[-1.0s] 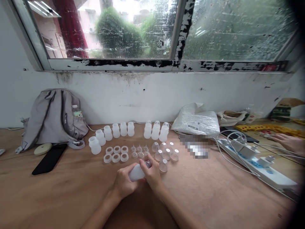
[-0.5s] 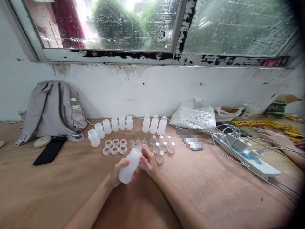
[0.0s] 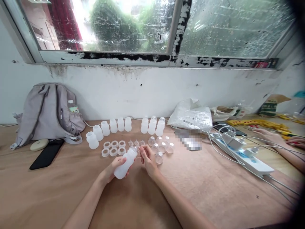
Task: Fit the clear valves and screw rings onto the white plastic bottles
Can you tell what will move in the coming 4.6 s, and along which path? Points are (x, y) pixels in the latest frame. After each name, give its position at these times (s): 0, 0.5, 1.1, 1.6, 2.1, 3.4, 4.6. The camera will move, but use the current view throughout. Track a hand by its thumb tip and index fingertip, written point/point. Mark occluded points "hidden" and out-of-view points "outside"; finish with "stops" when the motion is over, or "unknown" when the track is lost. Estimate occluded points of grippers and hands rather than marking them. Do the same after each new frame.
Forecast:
white plastic bottle: (124, 166) (126, 167) (118, 148) (124, 145) (134, 126) stops
white screw ring: (132, 153) (137, 153) (129, 164) (128, 164) (126, 164) (132, 160) (132, 157)
clear nipple valve: (136, 149) (140, 150) (130, 162) (128, 162) (127, 162) (133, 159) (141, 153)
left hand: (127, 157)/(134, 159) (127, 157)/(134, 160) (117, 148)/(121, 144) (123, 152)/(118, 140) (130, 166)/(129, 158) (128, 159)/(130, 157) (132, 159)/(133, 155)
right hand: (142, 149)/(140, 152) (143, 147)/(142, 150) (132, 161)/(131, 162) (133, 142)/(133, 141) (136, 122)/(136, 121) (132, 165)/(130, 153) (141, 153)/(138, 149)

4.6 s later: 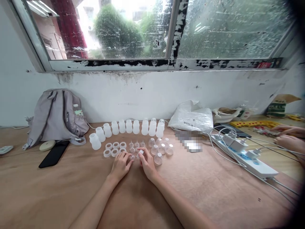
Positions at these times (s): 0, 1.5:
white screw ring: (132, 158) (106, 163)
clear nipple valve: (140, 154) (133, 158)
left hand: (132, 160)/(133, 155) (109, 165)/(104, 155)
right hand: (140, 153)/(138, 150) (135, 161)/(133, 155)

